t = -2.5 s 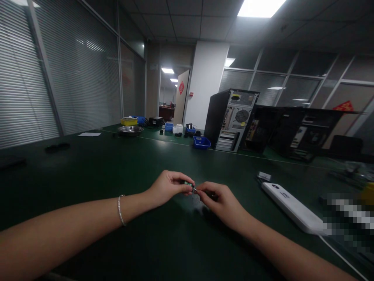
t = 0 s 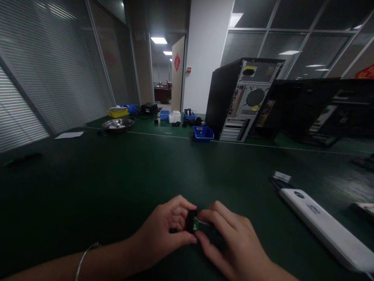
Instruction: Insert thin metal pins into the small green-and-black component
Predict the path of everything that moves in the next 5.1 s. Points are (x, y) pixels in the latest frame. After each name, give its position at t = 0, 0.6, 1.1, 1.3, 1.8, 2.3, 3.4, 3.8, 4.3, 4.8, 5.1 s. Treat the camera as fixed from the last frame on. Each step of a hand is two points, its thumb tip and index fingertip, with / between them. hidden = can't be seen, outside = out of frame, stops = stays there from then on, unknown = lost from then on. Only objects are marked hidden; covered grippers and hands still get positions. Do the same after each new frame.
small green-and-black component: (192, 222) (193, 219) (184, 207) (187, 217) (184, 222) (184, 223) (185, 225) (184, 229) (186, 227) (186, 223) (185, 217)
small screwdriver with dark green handle: (209, 225) (206, 228) (206, 242) (210, 235) (199, 220) (198, 226) (198, 227) (197, 230) (207, 233) (208, 231) (209, 226)
left hand: (198, 246)/(196, 214) (197, 229)/(199, 213) (183, 207)/(192, 205) (185, 214)/(195, 214) (189, 232)/(194, 223) (189, 232)/(193, 221) (191, 234)/(196, 224) (189, 235)/(196, 224) (193, 238)/(197, 225) (193, 236)/(196, 222) (191, 227)/(194, 213)
right hand: (203, 235)/(198, 226) (200, 233)/(193, 223) (202, 239)/(191, 232) (204, 237)/(193, 230) (207, 226)/(193, 225) (208, 230)/(192, 226) (204, 231)/(193, 234) (204, 233)/(198, 239) (202, 234)/(193, 239) (203, 230)/(194, 237) (205, 229)/(194, 229)

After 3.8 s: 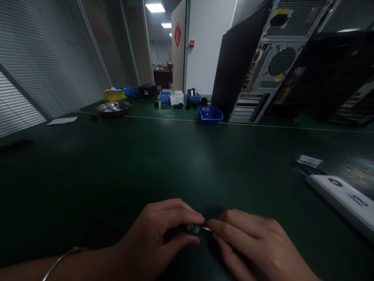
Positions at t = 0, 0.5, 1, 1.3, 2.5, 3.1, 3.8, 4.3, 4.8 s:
small green-and-black component: (192, 229) (195, 228) (194, 223) (193, 216) (194, 211) (194, 221) (195, 226) stops
small screwdriver with dark green handle: (209, 230) (225, 237) (227, 235) (228, 230) (228, 224) (227, 226) (228, 233) stops
left hand: (199, 239)/(209, 224) (205, 243)/(210, 226) (206, 243)/(209, 222) (203, 232)/(207, 211) (192, 214)/(207, 203) (199, 232)/(208, 215) (200, 240)/(210, 222) (204, 239)/(210, 222) (206, 238)/(210, 220)
right hand: (221, 237)/(212, 243) (218, 238)/(205, 244) (219, 234)/(206, 243) (222, 233)/(207, 232) (222, 228)/(210, 227) (223, 231)/(210, 234) (223, 235)/(211, 240) (222, 235)/(209, 239) (221, 237)/(207, 240)

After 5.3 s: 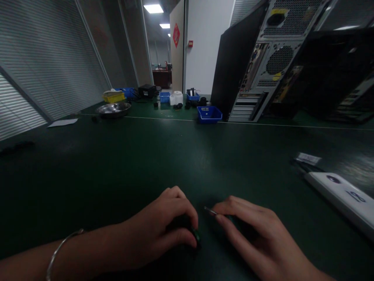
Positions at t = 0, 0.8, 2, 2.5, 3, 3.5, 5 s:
small green-and-black component: (195, 235) (195, 238) (201, 226) (205, 227) (206, 227) (197, 215) (188, 209)
small screwdriver with dark green handle: (214, 214) (220, 230) (233, 237) (236, 243) (236, 252) (237, 224) (218, 224)
left hand: (197, 241)/(198, 232) outside/(194, 228) (202, 249)/(208, 216) (215, 261)/(212, 218) (214, 232)/(215, 217) (201, 215)/(208, 208) (196, 221)/(199, 208)
right hand: (220, 225)/(210, 225) (217, 242)/(202, 235) (220, 238)/(210, 229) (219, 243)/(213, 231) (218, 251)/(210, 226) (222, 229)/(216, 206) (219, 230)/(199, 216)

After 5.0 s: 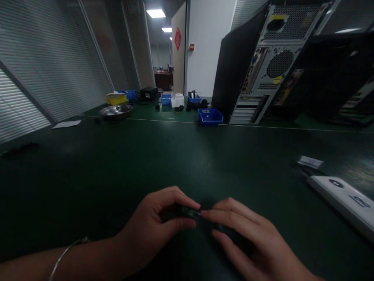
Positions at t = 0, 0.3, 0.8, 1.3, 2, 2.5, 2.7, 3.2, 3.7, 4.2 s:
small green-and-black component: (189, 212) (189, 213) (189, 213) (189, 204) (195, 213) (192, 209) (192, 213) (196, 212) (194, 229) (189, 238)
small screwdriver with dark green handle: (219, 227) (220, 228) (220, 231) (221, 230) (225, 226) (224, 224) (223, 225) (227, 226) (228, 213) (226, 225)
left hand: (197, 224)/(200, 211) (199, 230)/(201, 214) (199, 230)/(202, 213) (197, 210)/(199, 199) (200, 220)/(201, 201) (195, 218)/(198, 205) (194, 220)/(199, 212) (197, 218)/(198, 207) (196, 225)/(206, 228) (204, 266)/(197, 220)
right hand: (219, 233)/(199, 219) (220, 235)/(200, 223) (221, 238)/(202, 223) (222, 241)/(202, 211) (224, 235)/(205, 213) (224, 230)/(202, 215) (223, 232)/(201, 218) (223, 231)/(205, 215) (227, 220)/(210, 204) (221, 229)/(216, 228)

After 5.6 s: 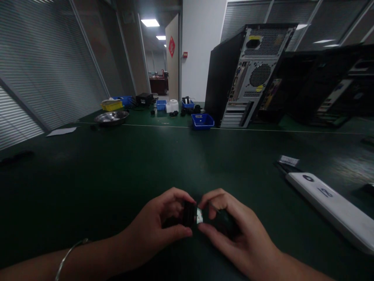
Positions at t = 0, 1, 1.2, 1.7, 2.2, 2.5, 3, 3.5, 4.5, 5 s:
small green-and-black component: (192, 215) (195, 221) (195, 220) (190, 212) (183, 199) (178, 198) (179, 204) stops
small screwdriver with dark green handle: (222, 218) (220, 228) (217, 232) (217, 222) (210, 210) (205, 209) (203, 213) (204, 215) stops
left hand: (194, 237)/(195, 206) (201, 236)/(202, 215) (199, 227)/(202, 216) (190, 215)/(197, 204) (182, 199)/(188, 194) (184, 203)/(189, 196) (185, 210)/(189, 202) (185, 215)/(190, 205) (187, 216)/(191, 205) (188, 216)/(192, 205)
right hand: (206, 226)/(210, 223) (201, 234)/(204, 237) (200, 241)/(202, 240) (208, 229)/(205, 229) (210, 218)/(201, 205) (208, 220)/(196, 204) (206, 222)/(191, 210) (205, 222)/(191, 211) (205, 222)/(185, 209) (206, 222)/(186, 208)

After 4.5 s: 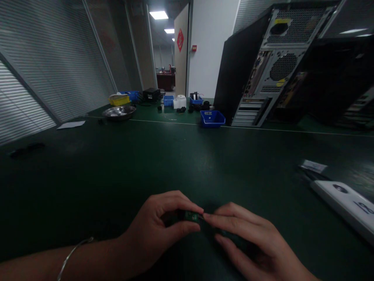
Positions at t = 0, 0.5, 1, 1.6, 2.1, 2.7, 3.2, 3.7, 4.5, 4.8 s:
small green-and-black component: (191, 216) (191, 216) (191, 215) (190, 213) (195, 205) (194, 211) (191, 214) (195, 212) (196, 216) (196, 215)
left hand: (201, 227)/(205, 214) (202, 228)/(206, 215) (202, 230)/(206, 214) (201, 227)/(205, 213) (190, 200)/(201, 197) (200, 224)/(199, 204) (195, 220)/(194, 208) (200, 221)/(198, 207) (197, 217)/(201, 211) (196, 214)/(200, 208)
right hand: (222, 237)/(199, 220) (223, 237)/(200, 219) (222, 237)/(199, 218) (222, 235)/(201, 216) (224, 242)/(204, 214) (222, 240)/(204, 213) (222, 242)/(204, 216) (227, 236)/(209, 216) (225, 237)/(202, 220) (224, 238)/(201, 221)

